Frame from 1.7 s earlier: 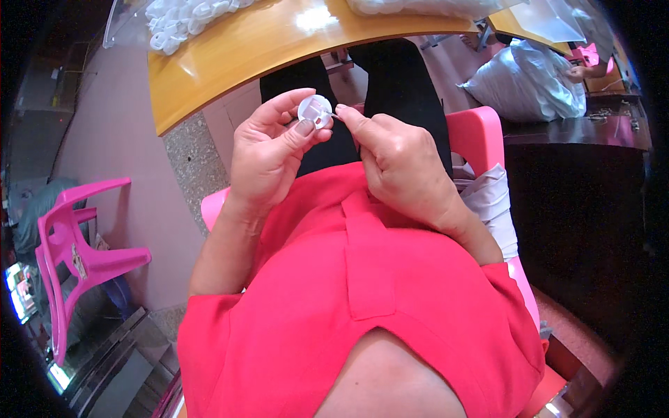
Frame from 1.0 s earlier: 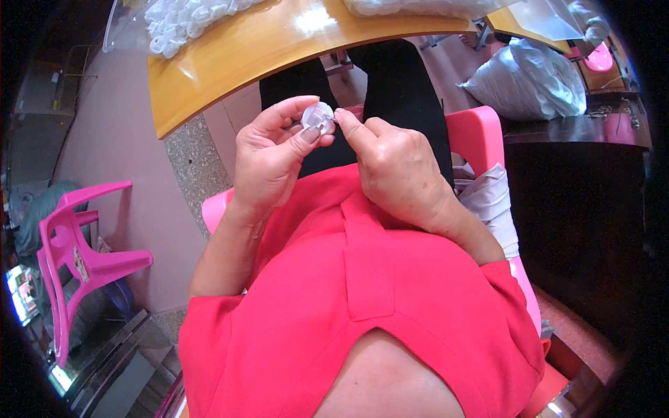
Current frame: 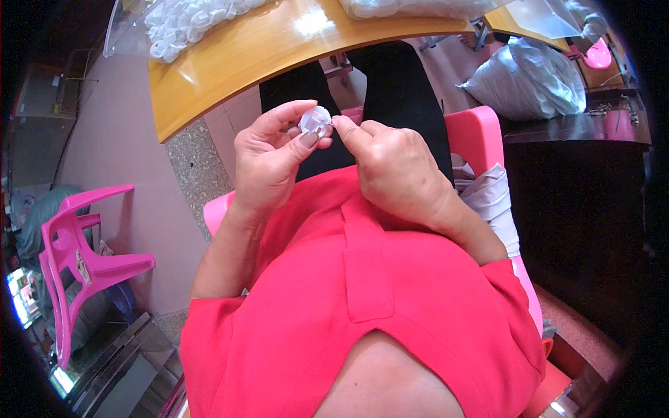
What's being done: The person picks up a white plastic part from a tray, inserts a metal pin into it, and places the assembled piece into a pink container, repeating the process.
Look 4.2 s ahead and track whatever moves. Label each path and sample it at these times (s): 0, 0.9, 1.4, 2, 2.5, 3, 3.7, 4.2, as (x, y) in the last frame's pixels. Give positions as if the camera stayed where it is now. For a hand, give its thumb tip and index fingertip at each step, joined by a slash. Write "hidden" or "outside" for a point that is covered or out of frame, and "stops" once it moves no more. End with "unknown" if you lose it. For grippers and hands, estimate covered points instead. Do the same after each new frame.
round white plastic part: (316, 122) (324, 128) (309, 120) (313, 117) (322, 127) (321, 122) (331, 129) (336, 135)
thin metal tool with pink handle: (340, 127) (344, 132) (340, 128) (333, 127) (338, 139) (346, 124) (349, 137) (351, 142)
left hand: (315, 135)/(313, 103) (315, 141)/(321, 109) (303, 133)/(308, 101) (312, 132)/(308, 99) (323, 141)/(323, 118) (313, 130)/(318, 110) (317, 135)/(326, 115) (329, 138)/(335, 123)
right hand: (366, 150)/(345, 121) (375, 161)/(355, 129) (362, 147)/(346, 133) (347, 148)/(340, 141) (355, 159)/(356, 147) (371, 148)/(365, 131) (370, 152)/(371, 137) (374, 159)/(375, 144)

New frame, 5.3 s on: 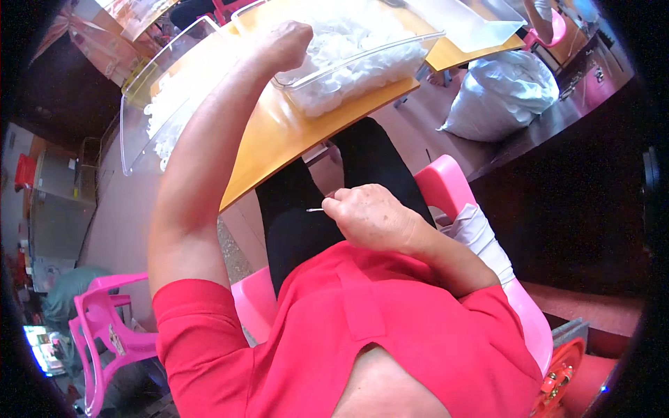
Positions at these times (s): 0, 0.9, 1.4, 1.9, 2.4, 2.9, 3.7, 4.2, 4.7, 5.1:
round white plastic part: hidden (307, 198) (304, 236) (278, 222) (283, 224) (283, 222) (288, 218) (296, 226) stops
thin metal tool with pink handle: (327, 208) (326, 185) (300, 217) (308, 229) (304, 227) (301, 221) (306, 215) (310, 224) stops
left hand: (289, 51)/(297, 47) (308, 214)/(294, 186) (290, 237)/(300, 220) (275, 233)/(274, 205) (286, 237)/(279, 210) (286, 233)/(278, 208) (275, 222)/(279, 205) (288, 230)/(291, 214) (278, 223)/(285, 208) (285, 226)/(290, 211)
right hand: (344, 218)/(342, 213) (317, 192)/(309, 192) (308, 228)/(307, 222) (326, 235)/(301, 221) (319, 236)/(300, 221) (320, 233)/(301, 224) (327, 227)/(308, 209) (325, 235)/(317, 216) (340, 237)/(318, 220) (333, 236)/(322, 222)

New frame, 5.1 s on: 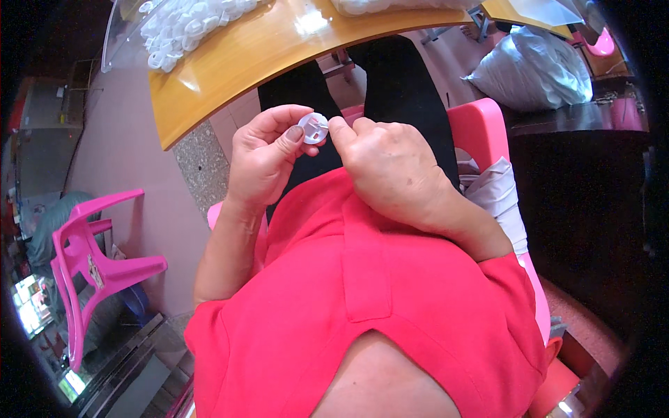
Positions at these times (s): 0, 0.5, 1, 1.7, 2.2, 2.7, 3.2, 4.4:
round white plastic part: (313, 129) (308, 121) (306, 121) (319, 133) (314, 124) (319, 129) (259, 50) hidden
thin metal tool with pink handle: (333, 129) (334, 125) (329, 130) (335, 150) (347, 131) (338, 135) (338, 105) (342, 134)
left hand: (299, 129)/(309, 112) (300, 127)/(304, 102) (300, 127)/(302, 102) (317, 130)/(319, 118) (301, 124)/(311, 109) (311, 128)/(318, 115) (251, 55)/(253, 43) outside
right hand: (359, 152)/(349, 132) (349, 138)/(330, 127) (345, 146)/(327, 125) (349, 150)/(352, 139) (375, 153)/(356, 120) (363, 152)/(348, 124) (362, 122)/(354, 96) (358, 148)/(355, 139)

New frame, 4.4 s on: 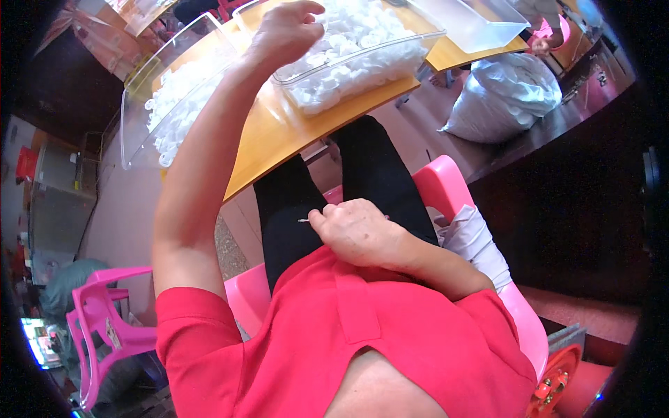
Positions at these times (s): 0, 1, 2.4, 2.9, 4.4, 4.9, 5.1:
round white plastic part: hidden (273, 221) (278, 222) (277, 223) (284, 229) (289, 225) (291, 226)
thin metal tool with pink handle: (315, 220) (295, 228) (298, 228) (295, 222) (301, 230) (307, 223) (307, 224)
left hand: (315, 27)/(320, 14) (263, 232)/(262, 208) (272, 231)/(269, 210) (273, 232)/(267, 212) (282, 230)/(285, 219) stops
right hand: (329, 230)/(326, 222) (312, 236)/(287, 218) (317, 234)/(290, 220) (308, 233)/(289, 222) (316, 244)/(311, 229) (323, 238)/(320, 226) (325, 237)/(319, 224)

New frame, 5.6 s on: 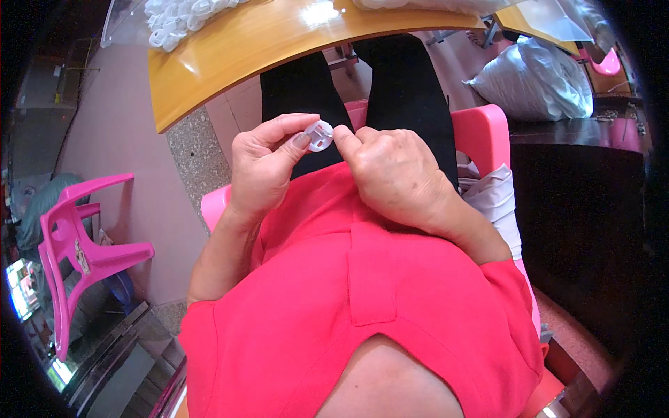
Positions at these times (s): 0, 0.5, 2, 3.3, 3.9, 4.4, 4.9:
round white plastic part: (318, 136) (321, 134) (313, 117) (309, 114) (323, 136) (320, 131) (324, 140)
thin metal tool with pink handle: (338, 139) (342, 135) (331, 128) (325, 132) (340, 140) (339, 138) (339, 144)
left hand: (310, 135)/(316, 119) (308, 131)/(317, 117) (299, 121)/(304, 97) (297, 121)/(301, 100) (326, 138)/(329, 121) (304, 120)/(318, 114) (316, 131)/(325, 128)
right hand: (365, 157)/(351, 135) (369, 157)/(360, 139) (343, 140)/(333, 136) (335, 152)/(335, 140) (357, 157)/(356, 142) (361, 153)/(358, 144) (365, 160)/(355, 149)

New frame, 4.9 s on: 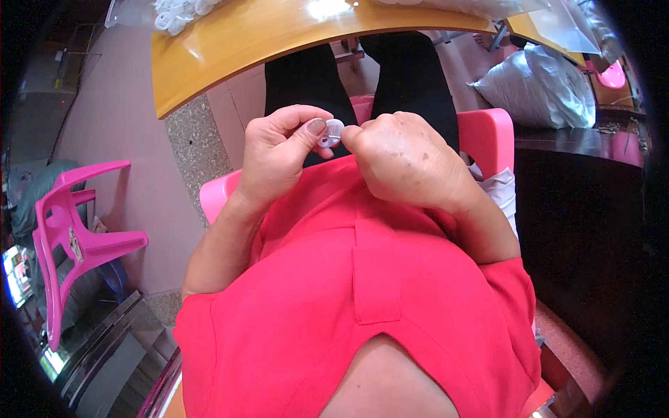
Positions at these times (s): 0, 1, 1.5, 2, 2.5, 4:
round white plastic part: (330, 133) (328, 128) (324, 132) (315, 113) hidden hidden
thin metal tool with pink handle: (346, 138) (349, 136) (339, 141) (371, 105) (379, 103) (415, 73)
left hand: (323, 123)/(332, 120) (312, 112)/(328, 112) (318, 116)/(327, 120) (296, 92)/(312, 93) unknown
right hand: (372, 155)/(362, 144) (368, 158)/(368, 148) (356, 158)/(358, 148) (389, 129)/(391, 123) (391, 121)/(392, 117) (404, 79)/(391, 83)

